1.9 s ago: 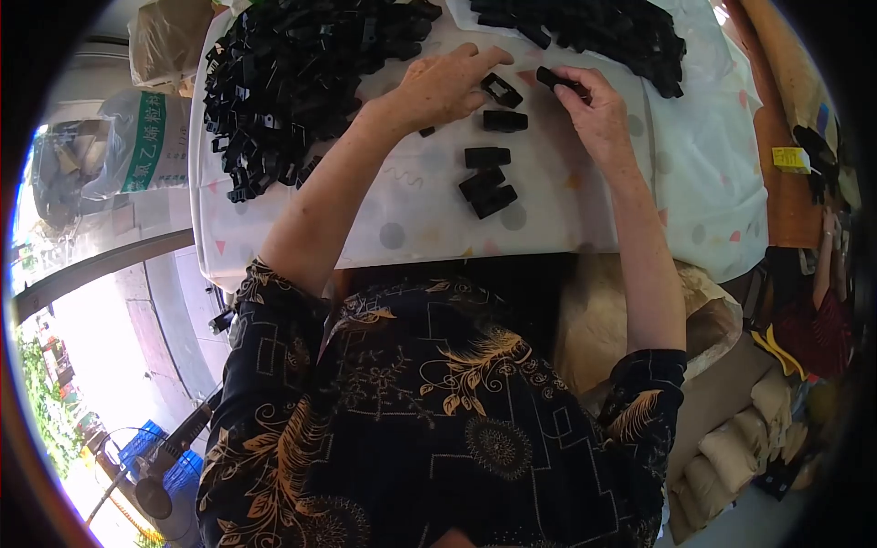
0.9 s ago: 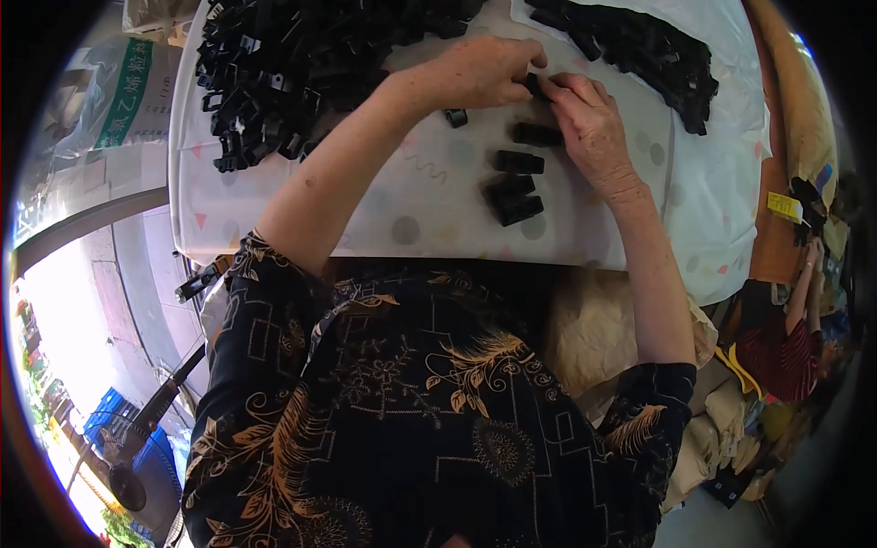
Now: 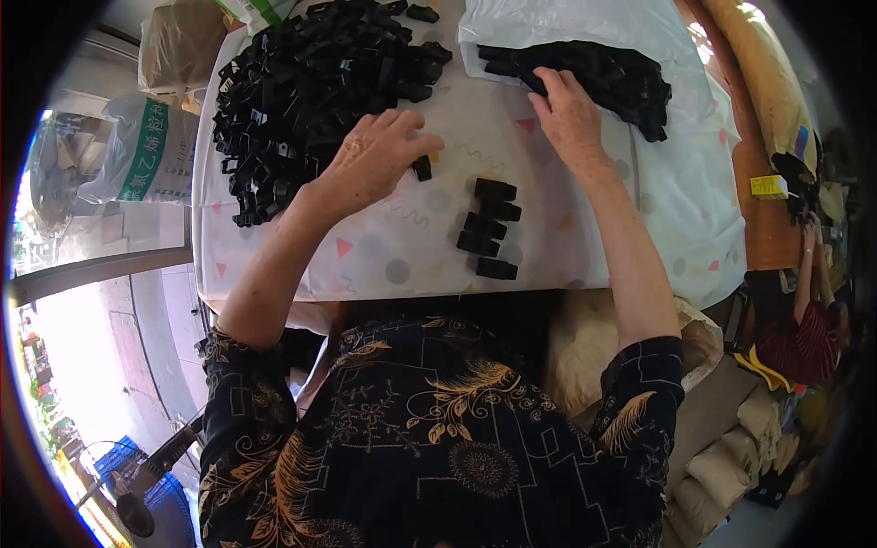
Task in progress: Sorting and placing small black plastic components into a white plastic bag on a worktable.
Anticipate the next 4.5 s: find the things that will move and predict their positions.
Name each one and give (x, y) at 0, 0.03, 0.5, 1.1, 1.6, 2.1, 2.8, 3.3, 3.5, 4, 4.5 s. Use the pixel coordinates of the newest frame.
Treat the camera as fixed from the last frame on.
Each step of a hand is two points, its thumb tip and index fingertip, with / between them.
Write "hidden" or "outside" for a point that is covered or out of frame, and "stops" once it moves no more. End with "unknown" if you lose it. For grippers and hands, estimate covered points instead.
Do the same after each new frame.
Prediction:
black plastic buckle housing: (422, 167) (425, 168) (486, 123) (511, 137) (507, 143) (502, 143) (522, 135) hidden hidden hidden hidden
black plastic buckle insert: (536, 84) (533, 83) (545, 119) (574, 158) (545, 148) hidden hidden hidden hidden hidden hidden
handful of assembled black buckles: (484, 245) (484, 245) (484, 245) (484, 245) (484, 245) (484, 245) (484, 245) (479, 250) (455, 233) (276, 355) hidden
handful of assembled black buckles: hidden hidden hidden hidden hidden hidden hidden (498, 194) (498, 198) (326, 318) hidden
left hand: (401, 145)/(429, 138) (403, 149)/(429, 143) (466, 133)/(468, 119) (488, 160)/(493, 139) (492, 160)/(498, 139) (493, 161)/(498, 138) (507, 269)/(506, 206) (483, 274)/(487, 248) (469, 245)/(465, 221) (287, 329)/(299, 319) (309, 259)/(278, 229)
right hand: (535, 93)/(537, 73) (534, 92)/(536, 73) (553, 127)/(547, 106) (563, 162)/(572, 146) (543, 158)/(548, 137) (518, 161)/(519, 137) (532, 146)/(521, 118) (510, 219)/(475, 185) (499, 214)/(477, 179) (333, 339)/(307, 313) (397, 274)/(387, 266)

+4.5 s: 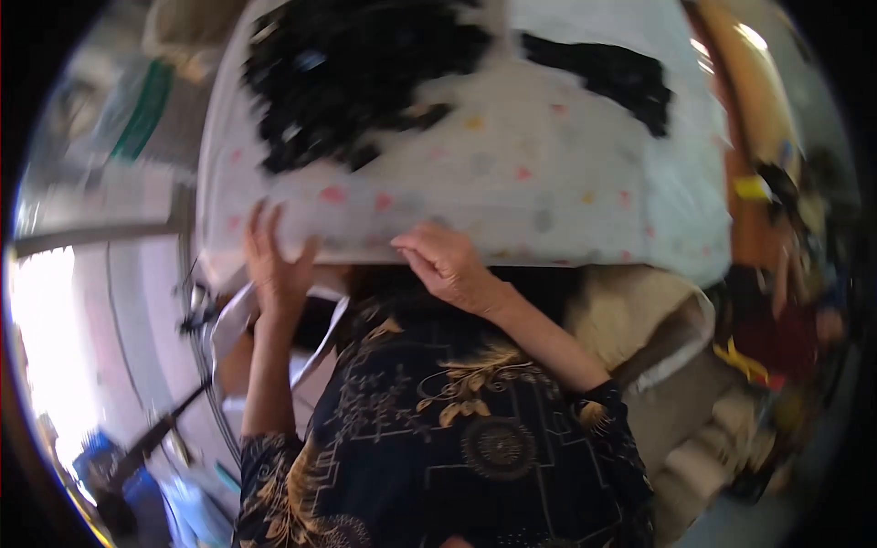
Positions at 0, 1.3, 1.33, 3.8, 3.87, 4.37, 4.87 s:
white plastic bag: (596, 25) (596, 25) (596, 25) (596, 25) (596, 25) (579, 43) (593, 37)
pile of black plastic inserts: (614, 71) (614, 71) (614, 71) (576, 90) (581, 91) (562, 105) (572, 109)
left hand: (308, 239)/(279, 205) (308, 144)/(271, 118) (306, 141)/(269, 118) (327, 135)/(310, 114) (323, 140)/(307, 119) (321, 155)/(307, 132) (332, 143)/(316, 121)
right hand: (406, 253)/(398, 245) (456, 210)/(463, 206) (456, 210)/(463, 206) (603, 90)/(614, 86) (605, 80)/(617, 74) (536, 19)/(541, 2) (515, 49)/(516, 34)

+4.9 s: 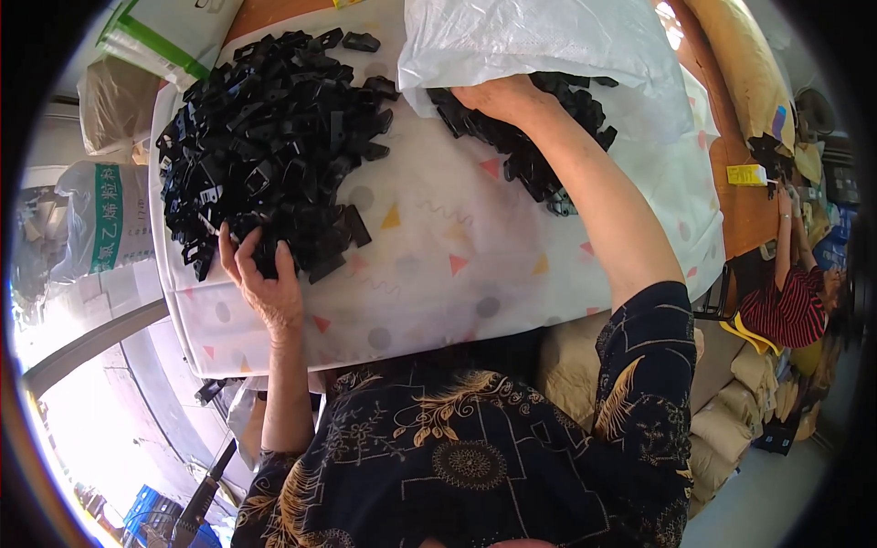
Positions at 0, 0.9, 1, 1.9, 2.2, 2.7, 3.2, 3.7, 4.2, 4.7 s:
white plastic bag: (541, 41) (532, 39) (532, 51) (533, 18) outside stops
pile of black plastic inserts: (528, 137) (536, 185) (540, 187) (524, 136) (538, 137) (556, 136) stops
black plastic buckle housing: hidden hidden hidden hidden hidden (295, 257) (381, 202) (446, 254) stops
black plastic buckle insert: hidden hidden hidden hidden hidden (489, 239) (463, 242) (477, 252) (490, 262) (488, 257)
left hand: (279, 245)/(256, 229) (271, 281)/(251, 266) (266, 278)/(248, 265) (279, 232)/(259, 220) (297, 226)/(271, 212) (303, 239)/(289, 227) (390, 229)/(392, 212) (427, 269)/(448, 257) (420, 261)/(436, 244) (434, 264)/(444, 237)
right hand: (450, 79)/(449, 59) (522, 8)/outside (521, 29)/(528, 7) (533, 62)/(547, 37) (556, 85)/(565, 60) (484, 257)/(467, 229) (466, 259)/(478, 219) (488, 274)/(489, 256) (489, 270)/(502, 263) (484, 269)/(500, 263)

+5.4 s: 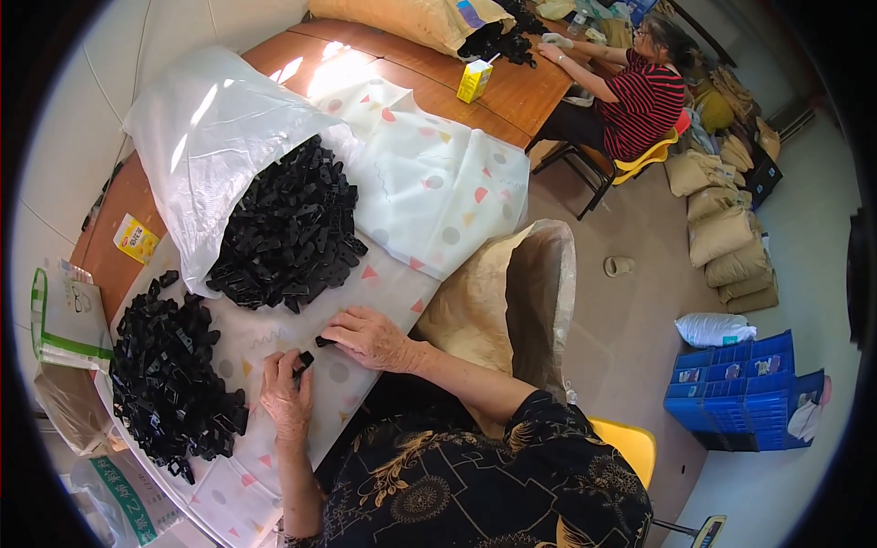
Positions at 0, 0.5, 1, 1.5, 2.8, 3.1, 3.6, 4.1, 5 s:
black plastic buckle housing: (302, 363) (301, 365) (299, 375) (293, 396) (296, 414) stops
black plastic buckle insert: (325, 341) (324, 340) (335, 325) hidden hidden hidden hidden hidden hidden
black plastic buckle housing: hidden hidden hidden hidden (234, 434) (268, 402) (269, 394) (263, 403) (278, 404)
black plastic buckle insert: hidden hidden hidden hidden (303, 280) (317, 309) (301, 345) hidden hidden
black plastic buckle housing: hidden hidden hidden hidden hidden (237, 394) (237, 394) (237, 394) (262, 362)
left hand: (304, 374)/(296, 353) (304, 375)/(295, 355) (318, 379)/(296, 358) (319, 381)/(299, 363) (253, 407)/(238, 403) (284, 372)/(275, 369) (300, 379)/(282, 366) (304, 380)/(285, 367) (273, 367)/(261, 359)
right hand: (338, 347)/(328, 336) (338, 345)/(329, 334) (349, 329)/(334, 321) (324, 364)/(305, 366) (311, 269)/(295, 260) (321, 306)/(309, 295) (312, 340)/(295, 336) (311, 358)/(291, 363) (297, 309)/(285, 302)

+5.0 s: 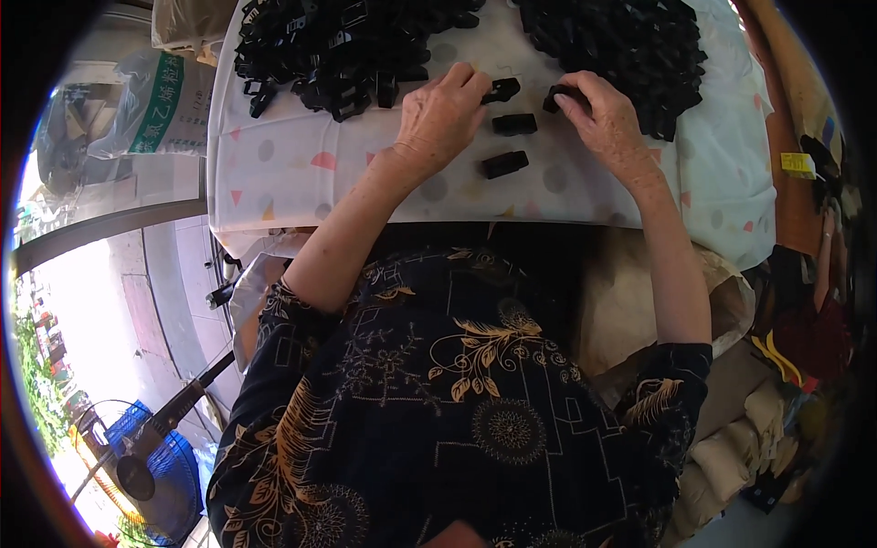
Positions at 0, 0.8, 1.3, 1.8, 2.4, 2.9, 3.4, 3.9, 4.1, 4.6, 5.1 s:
black plastic buckle housing: (499, 90) (515, 98) (505, 97) (511, 131) stops
black plastic buckle housing: hidden hidden hidden hidden (448, 86) (495, 97) (541, 112) (532, 105) (519, 105) (533, 112) (533, 112)
black plastic buckle housing: hidden hidden hidden hidden hidden (422, 76) (422, 76) (422, 76) (422, 76) (433, 73) (537, 85)
black plastic buckle insert: hidden hidden hidden hidden hidden hidden hidden hidden hidden (597, 72) (583, 88)
left hand: (479, 109)/(480, 91) (505, 118)/(506, 92) (510, 121)/(508, 92) (489, 145)/(487, 116) (452, 100)/(437, 78) (509, 102)/(546, 82) (524, 133)/(541, 101) (524, 136)/(532, 107) (522, 133)/(523, 105) (426, 89)/(425, 70) (524, 94)/(518, 80)
right hand: (565, 100)/(564, 83) (560, 112)/(554, 90) (548, 122)/(525, 99) (624, 133)/(621, 108) (596, 123)/(597, 106) (593, 137)/(587, 115) (587, 136)/(585, 112) (553, 139)/(547, 114) (548, 142)/(539, 117) (594, 80)/(600, 62) (586, 97)/(584, 75)

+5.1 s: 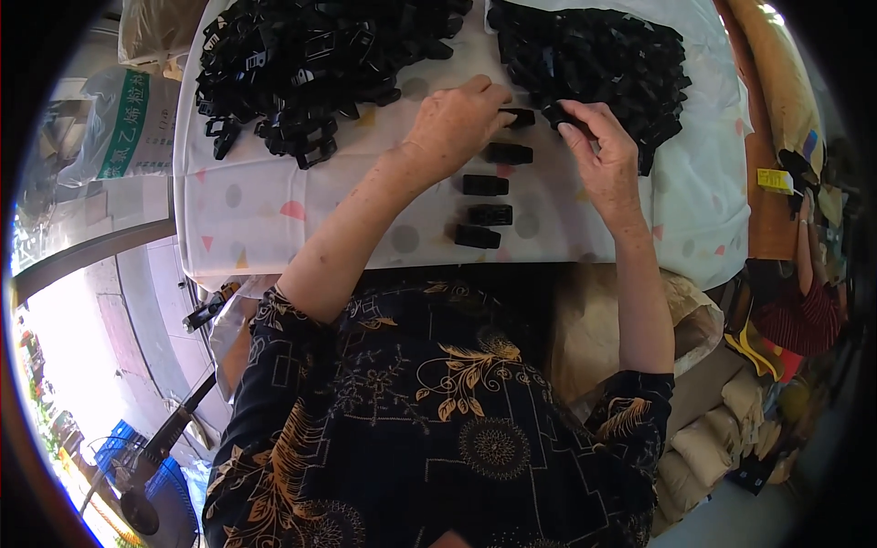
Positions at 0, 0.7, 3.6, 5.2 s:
left hand: (501, 119)/(495, 104) (493, 141)/(496, 116) (511, 226)/(517, 170) (324, 245)/(311, 229)
right hand: (564, 126)/(564, 102) (534, 140)/(520, 119) (532, 141)/(485, 91) (355, 240)/(343, 229)

